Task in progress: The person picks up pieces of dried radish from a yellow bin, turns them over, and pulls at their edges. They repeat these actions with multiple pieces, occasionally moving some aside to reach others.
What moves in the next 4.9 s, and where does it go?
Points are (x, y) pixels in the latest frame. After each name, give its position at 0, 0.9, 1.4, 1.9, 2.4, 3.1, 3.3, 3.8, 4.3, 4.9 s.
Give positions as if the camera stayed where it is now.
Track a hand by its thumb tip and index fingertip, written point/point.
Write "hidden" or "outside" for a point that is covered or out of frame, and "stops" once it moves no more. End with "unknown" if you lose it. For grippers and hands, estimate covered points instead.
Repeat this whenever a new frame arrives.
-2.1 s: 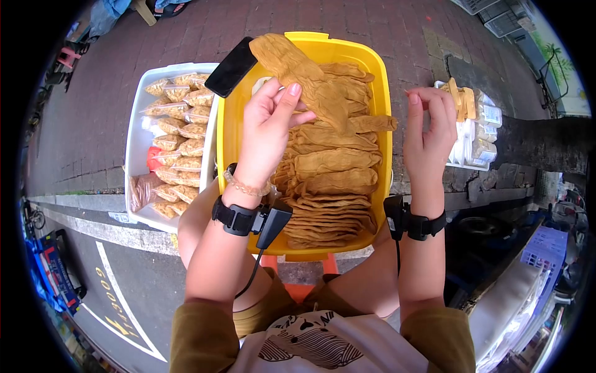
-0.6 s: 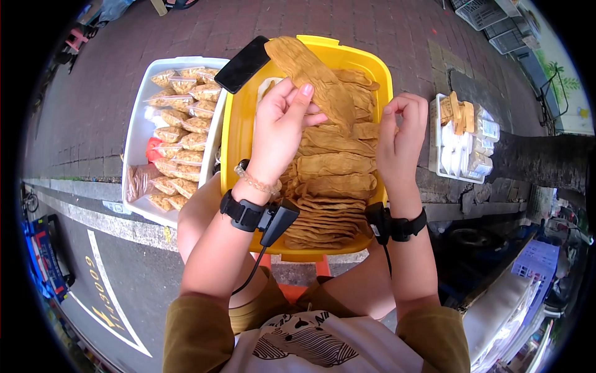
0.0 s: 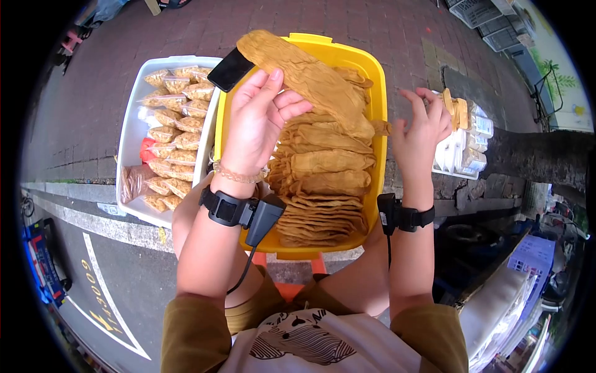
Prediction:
long wrinkled dried radish slice: (307, 79) hidden hidden hidden hidden hidden hidden hidden (270, 112) (270, 108)
left hand: (277, 68)/(289, 71) (312, 136)/(316, 120) (347, 184)/(346, 174) (339, 201)/(338, 194) (331, 182)/(333, 184) (343, 181)/(347, 177) (346, 176)/(348, 172) (331, 152)/(332, 147) (263, 89)/(276, 94) (229, 75)/(268, 53)
right hand: (403, 110)/(404, 96) (368, 137)/(372, 143) (313, 122)/(310, 143) (298, 136)/(293, 161) (301, 141)/(296, 165) (326, 195)/(319, 177) (337, 168)/(328, 165) (426, 107)/(406, 105) (318, 133)/(306, 135) (314, 136)/(309, 131)

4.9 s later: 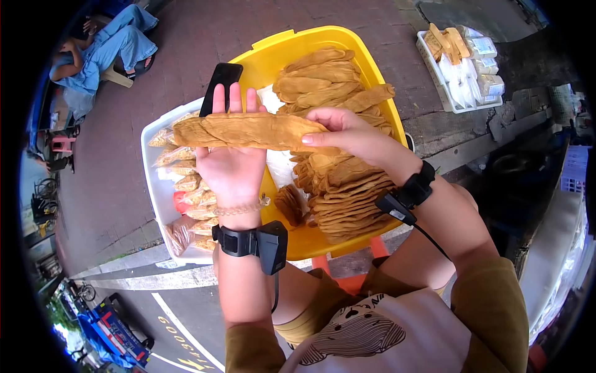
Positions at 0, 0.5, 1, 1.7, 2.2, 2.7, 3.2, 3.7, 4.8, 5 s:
long wrinkled dried radish slice: (251, 131) (297, 97) (348, 119) (372, 111) stops
smooth tan dried radish slice: hidden hidden hidden hidden hidden (285, 57) (305, 98) (312, 112) (298, 85) (315, 89)
bunch of dried radish slices: (319, 73) (319, 73) (319, 73) (319, 73) (312, 74) (320, 52) (346, 138) (352, 178) (345, 167) (345, 167)
left hand: (199, 123)/(221, 85) (214, 112)/(248, 89) (305, 114)/(304, 101) (320, 158)/(310, 150) (311, 154)/(301, 146) (279, 125)/(263, 115) (293, 92)/(299, 85) (300, 96)/(302, 99) (296, 81)/(297, 91) (302, 79)/(306, 84)
right hand: (303, 138)/(298, 134) (344, 96)/(340, 82) (374, 113)/(371, 92) (305, 99)/(308, 66) (312, 104)/(304, 76) (303, 75)/(302, 51) (340, 142)/(343, 98) (341, 163)/(335, 125) (320, 95)/(322, 91) (343, 70)/(339, 72)

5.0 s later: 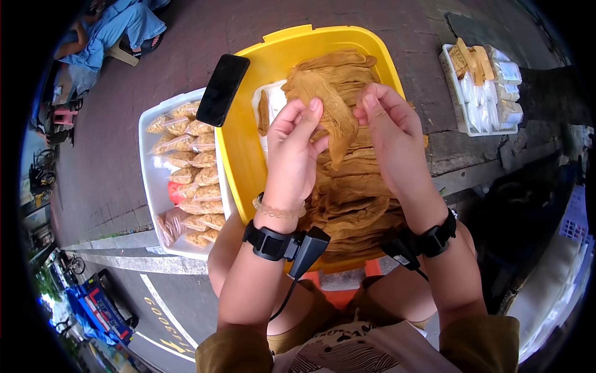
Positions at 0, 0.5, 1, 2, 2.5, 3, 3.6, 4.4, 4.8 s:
smooth tan dried radish slice: (330, 112) (314, 105) (312, 102) (314, 97) (277, 91) (306, 92) (319, 94) (309, 94) (320, 89)
left hand: (316, 97)/(319, 104) (288, 96)/(299, 88) (288, 97)/(295, 95) (290, 95)/(295, 97) (239, 92)/(253, 78) (286, 93)/(291, 97) (326, 101)/(322, 116) (287, 95)/(291, 97) (293, 95)/(301, 80)
right hand: (368, 94)/(362, 95) (414, 79)/(433, 53) (334, 142)/(336, 143) (340, 136)/(341, 126) (410, 80)/(414, 90) (369, 94)/(389, 54) (351, 107)/(352, 104) (407, 80)/(407, 73) (330, 124)/(337, 82)

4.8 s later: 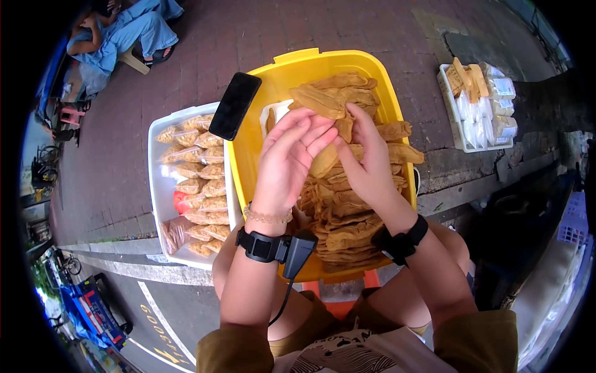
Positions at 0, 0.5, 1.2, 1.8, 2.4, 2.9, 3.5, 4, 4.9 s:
smooth tan dried radish slice: (328, 110) (343, 136) (284, 133) (269, 136) (285, 121) (295, 124) (287, 129) (284, 136) (294, 150)
left hand: (306, 115)/(312, 102) (327, 125)/(326, 111) (264, 107)/(271, 101) (258, 106)/(271, 98) (304, 118)/(312, 110) (316, 123)/(323, 119) (304, 117)/(313, 110) (249, 106)/(267, 96) (246, 129)/(261, 125)
right hand: (335, 140)/(342, 104) (338, 141)/(331, 115) (320, 158)/(310, 138) (319, 156)/(312, 134) (329, 148)/(331, 132) (340, 140)/(341, 136) (352, 127)/(352, 127) (372, 116)/(374, 107) (330, 159)/(329, 148)

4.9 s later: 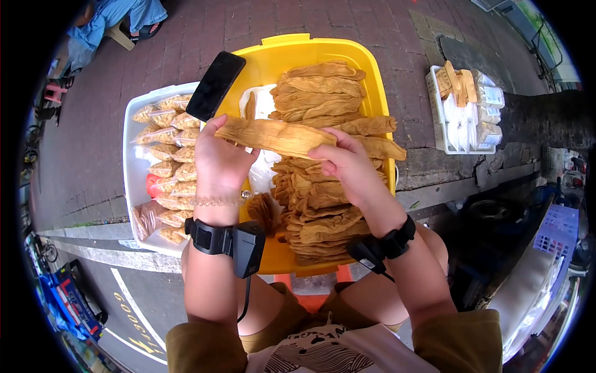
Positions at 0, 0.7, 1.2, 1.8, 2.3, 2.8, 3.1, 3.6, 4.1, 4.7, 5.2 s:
long wrinkled dried radish slice: (374, 147) (374, 147) (374, 147) (318, 94) (322, 117) (318, 109) (283, 110) (284, 114) (286, 115) stops
smooth tan dried radish slice: (277, 136) (309, 80) stops
left hand: (224, 111)/(241, 108) (256, 105)/(266, 99) (244, 107)/(261, 97) (271, 104)/(279, 95) (304, 110)/(310, 90) (300, 111)/(300, 89) (268, 102)/(262, 89) (271, 109)/(261, 98) (274, 113)/(263, 99) (275, 113)/(266, 99) (279, 112)/(268, 95)
right hand: (312, 148)/(311, 137) (350, 155)/(345, 134) (352, 154)/(353, 141) (331, 114)/(323, 105) (339, 113)/(326, 103) (341, 111)/(333, 103) (317, 138)/(319, 125) (310, 142)/(312, 135) (316, 138)/(315, 132) (314, 140)/(315, 136) (318, 137)/(316, 134)

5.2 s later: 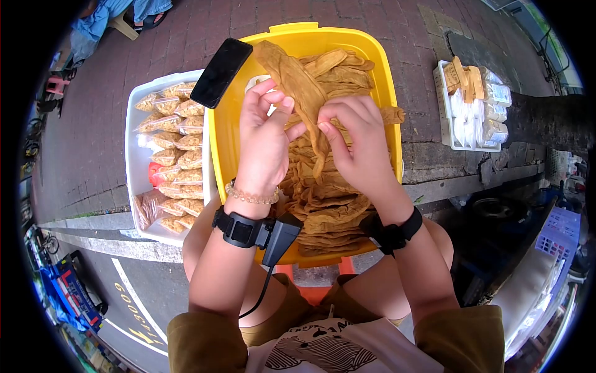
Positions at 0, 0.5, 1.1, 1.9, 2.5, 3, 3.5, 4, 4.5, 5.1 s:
long wrinkled dried radish slice: (304, 95) (291, 91) (302, 81) (311, 67) (252, 111) (297, 76) (311, 67) (337, 87) (337, 105) (347, 96)
left hand: (288, 96)/(277, 79) (266, 88)/(260, 75) (289, 87)/(278, 65) (294, 94)/(288, 64) (243, 82)/(271, 52) (268, 82)/(286, 70) (296, 84)/(302, 70) (324, 105)/(318, 94) (329, 118)/(328, 104) (312, 106)/(315, 95)
right hand: (328, 123)/(327, 119) (333, 116)/(337, 113) (354, 94)/(357, 109) (379, 87)/(367, 111) (359, 93)/(359, 102) (371, 89)/(363, 100) (388, 91)/(394, 74) (354, 106)/(380, 70) (369, 104)/(370, 99) (395, 89)/(388, 84)

